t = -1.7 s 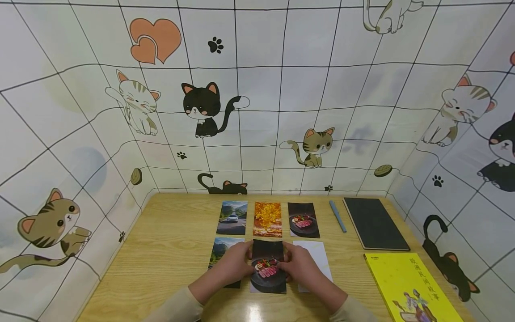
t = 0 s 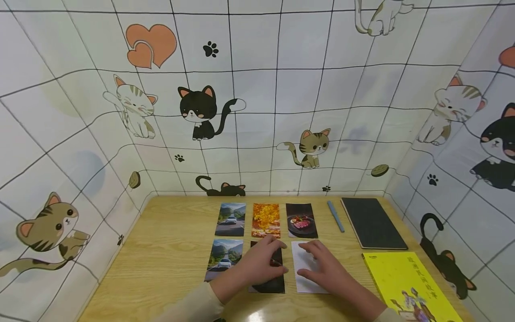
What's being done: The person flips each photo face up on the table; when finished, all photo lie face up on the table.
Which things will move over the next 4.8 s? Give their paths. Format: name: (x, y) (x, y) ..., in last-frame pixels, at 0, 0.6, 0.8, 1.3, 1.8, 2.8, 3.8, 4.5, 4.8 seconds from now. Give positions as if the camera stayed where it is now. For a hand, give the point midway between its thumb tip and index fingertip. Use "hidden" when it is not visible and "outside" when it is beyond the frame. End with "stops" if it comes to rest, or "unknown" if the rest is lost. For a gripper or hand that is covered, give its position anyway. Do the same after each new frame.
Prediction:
autumn leaves photo with white back: (310, 267) (310, 267) (310, 267) (311, 267) (311, 266) (311, 265) (311, 262) (313, 254) (314, 249)
left hand: (291, 259) (313, 277) (315, 279) (315, 281) (315, 283) (315, 283) (311, 278) (312, 258) (312, 251)
right hand: (300, 258) (316, 274) (317, 275) (317, 278) (317, 277) (316, 278) (322, 276) (323, 254) (323, 247)

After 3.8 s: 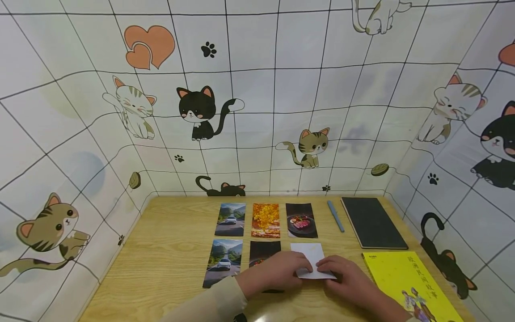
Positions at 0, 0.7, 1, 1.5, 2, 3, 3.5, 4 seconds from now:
autumn leaves photo with white back: (311, 262) (313, 253) (314, 249) (313, 253) (310, 252) (310, 261) (309, 264) (309, 266)
left hand: (311, 278) (311, 258) (311, 250) (311, 244) (303, 236) (303, 256) (303, 263) (301, 261)
right hand: (322, 276) (322, 254) (322, 247) (322, 241) (323, 235) (323, 248) (322, 253) (323, 255)

